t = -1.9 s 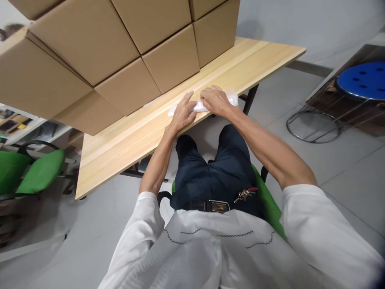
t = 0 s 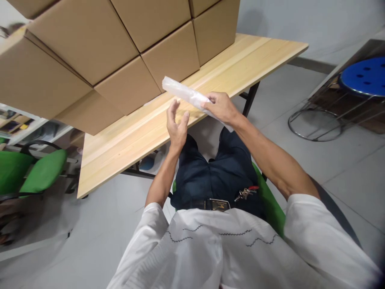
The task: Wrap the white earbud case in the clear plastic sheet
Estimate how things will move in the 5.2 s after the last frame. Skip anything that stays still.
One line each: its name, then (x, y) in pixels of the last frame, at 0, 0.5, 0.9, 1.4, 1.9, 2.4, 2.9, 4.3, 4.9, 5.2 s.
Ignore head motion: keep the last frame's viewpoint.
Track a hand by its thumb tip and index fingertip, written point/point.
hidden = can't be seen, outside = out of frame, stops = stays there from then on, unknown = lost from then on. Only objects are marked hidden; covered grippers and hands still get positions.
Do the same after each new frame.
rolled translucent plastic sheet bundle: (197, 100) (190, 119) (189, 123) (188, 127) (183, 137) stops
left hand: (190, 112)/(180, 99) (184, 112)/(187, 115) (181, 115)/(191, 117) (174, 117)/(193, 119) (154, 124)/(181, 118) (176, 134)/(181, 121) (186, 135)/(182, 128) (196, 140)/(185, 132) stops
right hand: (197, 102)/(199, 106) (191, 124)/(186, 118) (191, 132)/(187, 112) (190, 135)/(192, 130) (186, 147)/(189, 138) (187, 145)/(189, 139) (191, 143)/(188, 134) (196, 136)/(187, 137) (197, 134)/(192, 139) (197, 135)/(193, 139)

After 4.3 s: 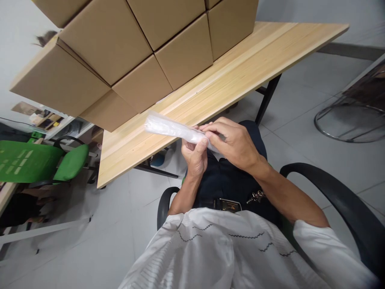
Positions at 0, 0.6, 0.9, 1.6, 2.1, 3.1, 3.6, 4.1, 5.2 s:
rolled translucent plastic sheet bundle: (196, 136) (197, 134) (196, 133) (197, 133) (204, 142) (199, 139) (199, 142) (205, 135) (203, 127)
left hand: (207, 136)/(196, 129) (209, 135)/(198, 130) (208, 135)/(197, 129) (208, 136)/(198, 133) (200, 128)/(201, 130) (192, 128)/(199, 128) (190, 127)/(197, 129) (183, 138)/(167, 127) (191, 139)/(184, 139)
right hand: (208, 133)/(199, 134) (208, 131)/(203, 136) (208, 132)/(204, 136) (210, 132)/(209, 138) (209, 131)/(205, 137) (202, 147)/(200, 144) (202, 148)/(201, 147) (216, 149)/(222, 147) (222, 139)/(228, 136)

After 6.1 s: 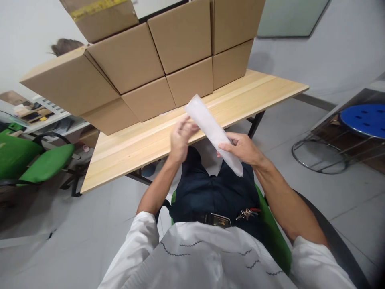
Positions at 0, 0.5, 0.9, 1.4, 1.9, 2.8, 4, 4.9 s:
rolled translucent plastic sheet bundle: (215, 133) (213, 140) (211, 145) (211, 144) (216, 142) (204, 138) (192, 140) (188, 141)
left hand: (188, 121)/(191, 118) (221, 138)/(224, 133) (213, 132)/(219, 134) (192, 114)/(207, 120) (156, 112)/(170, 107) (208, 128)/(214, 131) (184, 123)/(187, 131) (176, 123)/(180, 131)
right hand: (216, 145)/(217, 145) (211, 148)/(213, 151) (210, 152)/(213, 154) (210, 153)/(216, 156) (215, 149)/(219, 153) (209, 147)/(213, 150) (208, 160)/(201, 162) (227, 165)/(216, 160)

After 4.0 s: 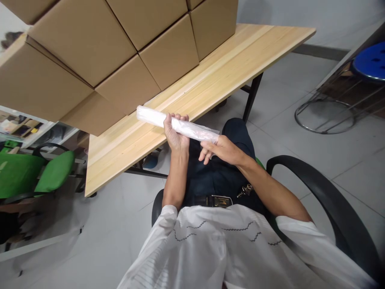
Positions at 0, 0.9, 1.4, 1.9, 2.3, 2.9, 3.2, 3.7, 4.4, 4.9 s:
right hand: (198, 146)/(193, 148) (217, 148)/(206, 144) (208, 150)/(195, 140) (204, 151)/(194, 141) (199, 156)/(203, 157) (203, 147)/(200, 158) (204, 147)/(199, 149) (205, 147)/(200, 145) (207, 147)/(201, 144) (204, 144)/(204, 148)

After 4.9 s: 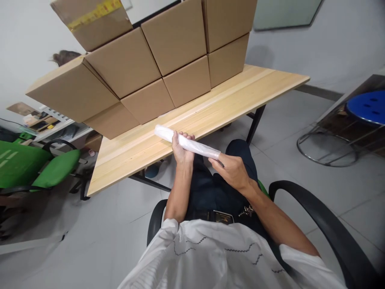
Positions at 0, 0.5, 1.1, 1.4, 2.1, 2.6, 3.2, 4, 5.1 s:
rolled translucent plastic sheet bundle: (186, 143) (189, 145) (192, 145) (190, 145) (188, 148) (186, 149) (188, 149) (197, 151) (197, 152)
left hand: (175, 129)/(180, 134) (177, 131)/(183, 136) (183, 130)/(188, 137) (181, 130)/(186, 137) (178, 133)/(183, 140) (175, 135)/(181, 141) (179, 136)/(183, 141) (189, 136)/(194, 142) (189, 135)/(193, 142)
right hand: (212, 159)/(211, 162) (214, 157)/(213, 161) (207, 163)/(207, 140) (212, 159)/(204, 151) (213, 162)/(207, 157) (216, 162)/(215, 159) (219, 164)/(215, 161) (212, 170)/(209, 169) (213, 168)/(207, 170)

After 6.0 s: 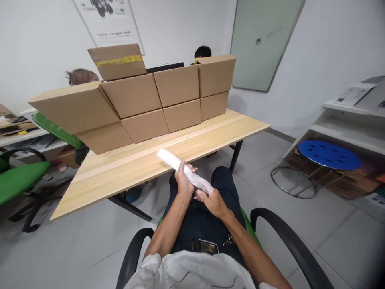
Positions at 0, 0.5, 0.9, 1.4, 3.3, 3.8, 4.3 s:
rolled translucent plastic sheet bundle: (186, 172) (187, 172) (186, 170) (185, 170) (177, 162) stops
left hand: (184, 159)/(186, 164) (186, 159)/(187, 164) (186, 159)/(186, 164) (184, 159)/(185, 164) (170, 142)/(171, 150) (167, 140)/(170, 147) (164, 140)/(169, 147)
right hand: (197, 189)/(192, 191) (202, 186)/(195, 197) (198, 186)/(194, 191) (201, 184)/(196, 188) (214, 180)/(211, 186) (204, 194)/(194, 185) (198, 186)/(192, 178)

